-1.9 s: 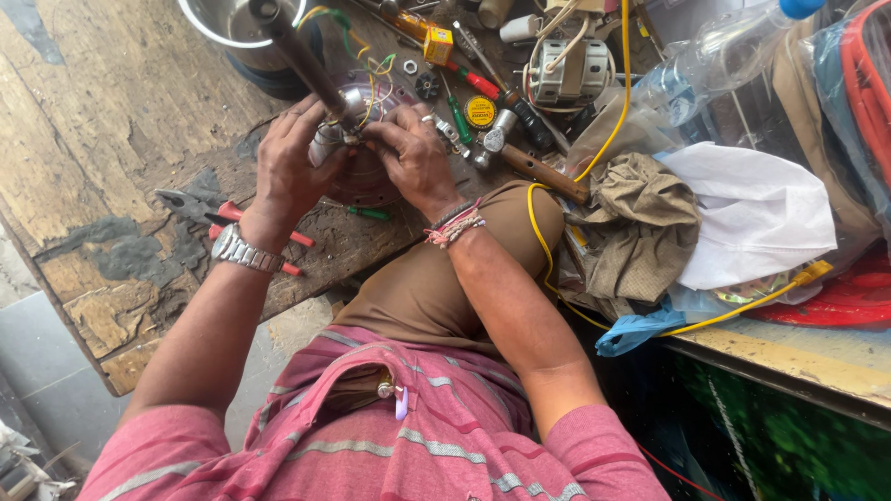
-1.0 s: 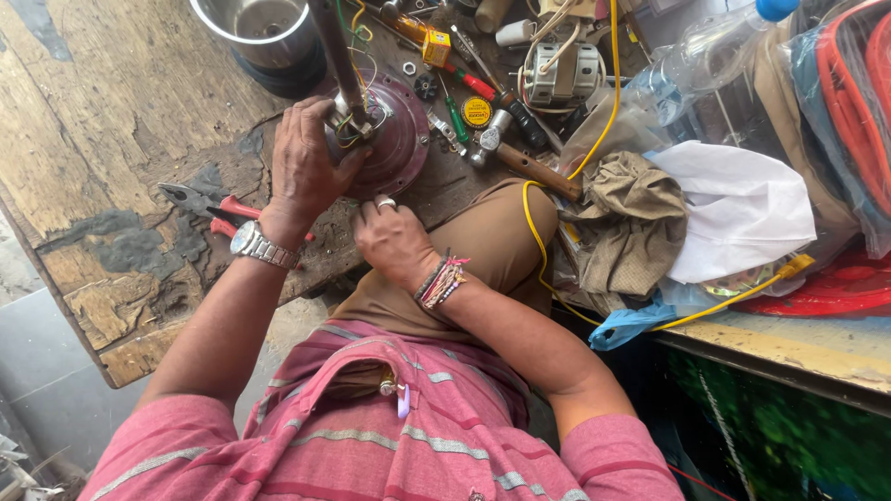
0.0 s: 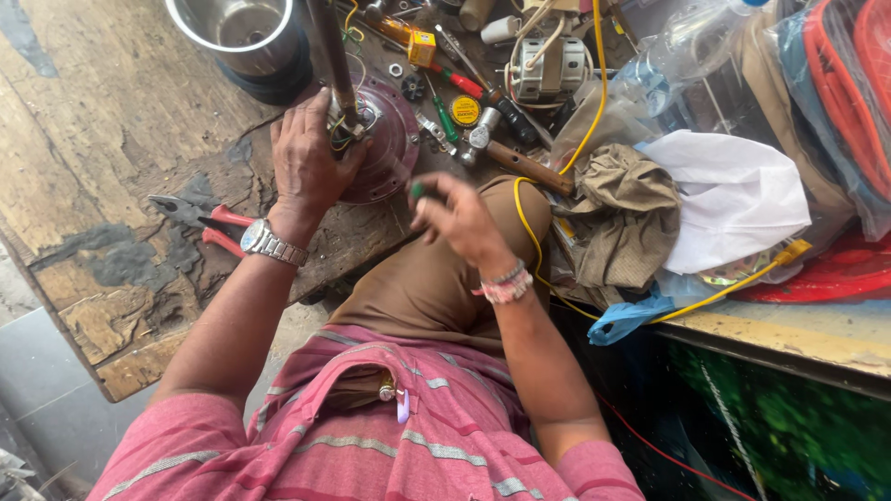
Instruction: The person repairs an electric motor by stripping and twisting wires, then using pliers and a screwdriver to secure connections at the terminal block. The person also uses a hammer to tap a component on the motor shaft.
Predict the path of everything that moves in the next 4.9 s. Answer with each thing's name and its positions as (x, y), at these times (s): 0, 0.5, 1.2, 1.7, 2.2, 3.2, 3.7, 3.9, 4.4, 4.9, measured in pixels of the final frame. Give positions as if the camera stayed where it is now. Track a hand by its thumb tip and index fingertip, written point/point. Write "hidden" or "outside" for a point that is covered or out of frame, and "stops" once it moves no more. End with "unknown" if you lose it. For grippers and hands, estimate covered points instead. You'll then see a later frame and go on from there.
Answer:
small green-handled screwdriver: (414, 186) (402, 165) (394, 157) (396, 155) (398, 160) (381, 163) (375, 163) (375, 163) (374, 162) (369, 158)
right hand: (418, 207)/(407, 185) (395, 165)/(402, 149) (394, 161)/(398, 147) (388, 165)/(398, 140) (387, 163)/(397, 146) (373, 163)/(383, 158) (369, 165)/(377, 153) (375, 160)/(372, 159) (377, 159)/(373, 160) (370, 172)/(368, 147)

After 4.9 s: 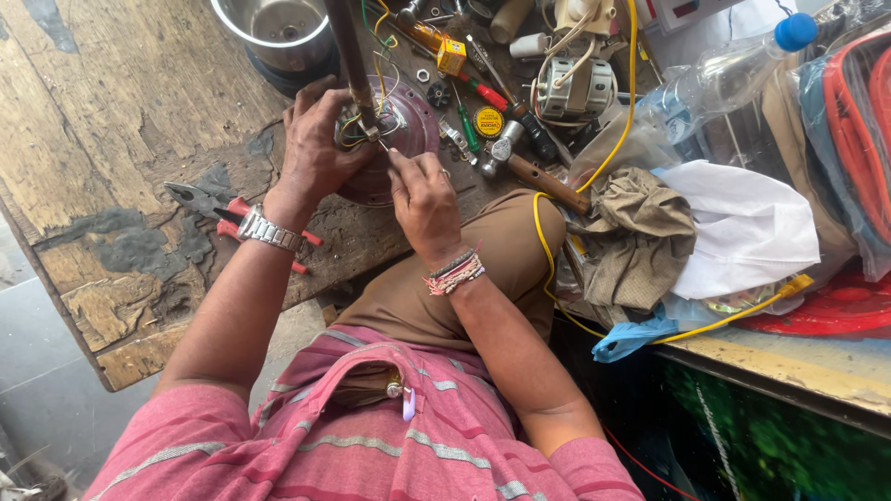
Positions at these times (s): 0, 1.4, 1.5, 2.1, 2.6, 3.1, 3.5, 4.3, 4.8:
small green-handled screwdriver: (391, 159) (400, 168) (399, 166) (388, 150) (392, 158) (402, 142) (411, 130) (434, 129) (418, 141)
left hand: (377, 144)/(358, 96) (380, 138)/(361, 89) (379, 139)/(362, 91) (380, 139)/(363, 91) (378, 141)/(361, 102) (380, 148)/(364, 103) (377, 152)/(364, 100) (372, 154)/(360, 101) (384, 150)/(385, 144)
right hand: (391, 172)/(393, 148) (392, 172)/(394, 146) (392, 172)/(393, 146) (394, 175)/(390, 142) (396, 157)/(389, 149) (405, 139)/(405, 144) (396, 132)/(398, 140) (401, 126)/(405, 114) (397, 144)/(395, 131)

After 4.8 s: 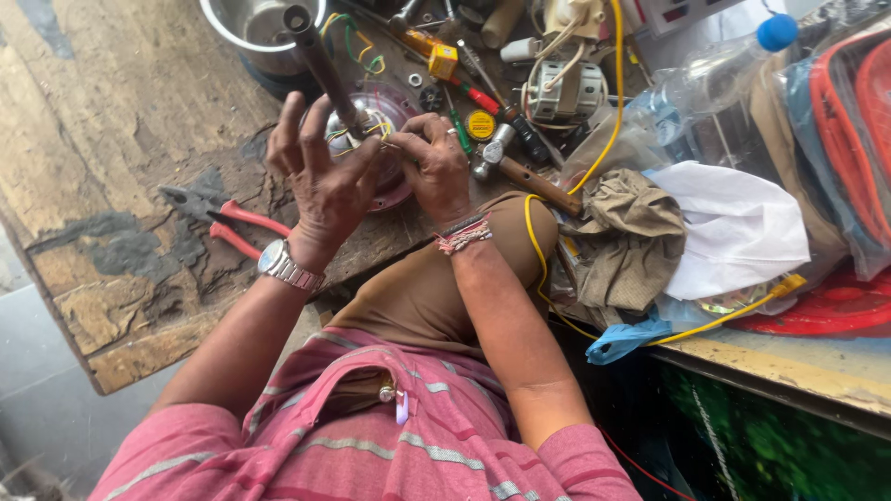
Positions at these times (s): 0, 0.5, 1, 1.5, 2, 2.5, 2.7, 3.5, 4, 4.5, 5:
small green-handled screwdriver: (413, 143) (395, 155) (391, 143) (384, 139) (385, 142) (388, 140) (438, 147) (397, 167) (397, 165) (392, 154) (395, 157)
left hand: (378, 152)/(379, 146) (381, 166)/(377, 161) (359, 155)/(330, 99) (357, 150)/(339, 89) (358, 150)/(345, 89) (359, 152)/(354, 99) (371, 149)/(351, 104) (374, 150)/(350, 116) stops
right hand: (392, 146)/(390, 134) (390, 156)/(382, 143) (393, 147)/(391, 135) (394, 146)/(388, 132) (391, 147)/(389, 133) (391, 149)/(388, 130) (419, 147)/(425, 108) (401, 174)/(394, 163) (401, 173)/(395, 160) (400, 177)/(397, 150) (404, 175)/(408, 144)

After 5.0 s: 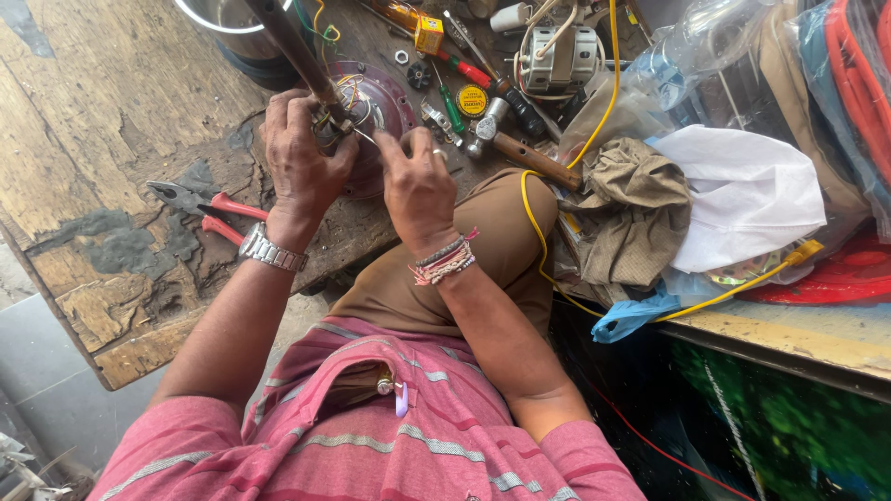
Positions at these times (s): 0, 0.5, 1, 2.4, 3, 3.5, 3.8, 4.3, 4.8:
small green-handled screwdriver: (373, 141) (376, 141) (380, 110) (363, 128) (368, 122) (388, 121) (379, 113) (375, 126) (385, 127)
left hand: (351, 136)/(320, 104) (349, 135)/(318, 103) (344, 141)/(334, 104) (346, 137)/(331, 93) (346, 135)/(330, 96) (344, 140)/(329, 95) (347, 145)/(340, 86) (346, 152)/(357, 92) (343, 157)/(369, 98)
right hand: (384, 159)/(385, 126) (390, 149)/(388, 137) (360, 113)/(359, 87) (365, 135)/(361, 113) (369, 129)/(364, 106) (379, 127)/(379, 106) (363, 121)/(359, 103) (362, 134)/(360, 114) (372, 128)/(386, 106)

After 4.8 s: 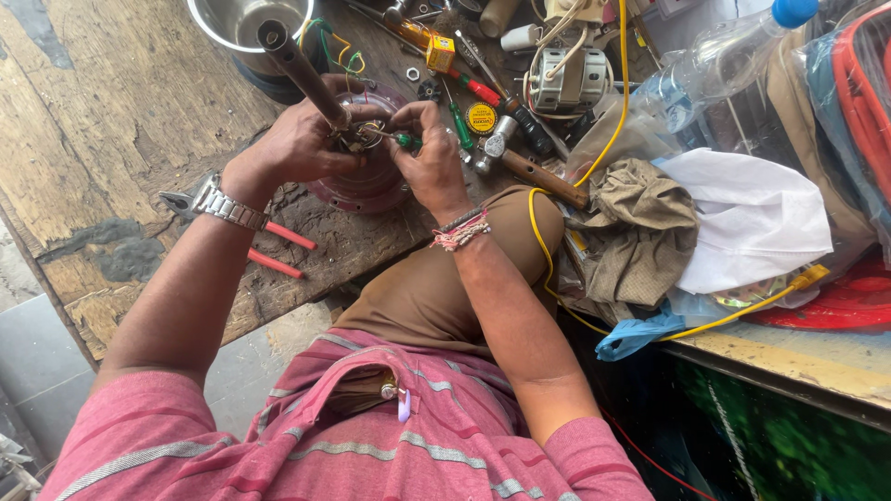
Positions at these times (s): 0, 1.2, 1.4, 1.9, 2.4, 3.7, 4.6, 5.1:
small green-handled screwdriver: (397, 138) (399, 144) (400, 143) (396, 147) (392, 139) (423, 145) (379, 142) (407, 167)
right hand: (385, 138)/(399, 117) (374, 136)/(369, 114) (375, 135)/(373, 120) (383, 146)/(376, 128) (378, 140)/(373, 122) (398, 142)/(404, 121) (387, 144)/(371, 122) (401, 169)/(401, 144)

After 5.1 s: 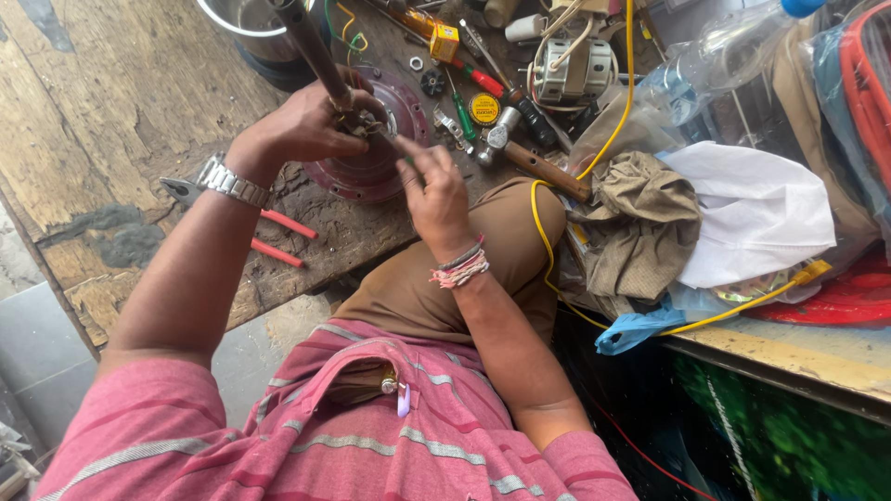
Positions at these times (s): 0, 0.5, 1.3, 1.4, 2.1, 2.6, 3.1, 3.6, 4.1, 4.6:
right hand: (401, 161)/(401, 135) (395, 169)/(394, 147) (393, 172)/(394, 147) (392, 171)/(393, 149) (390, 167)/(394, 151) (389, 166)/(393, 151) (386, 164)/(397, 148) (384, 167)/(397, 155) (393, 157)/(398, 154) (396, 155)/(395, 149)

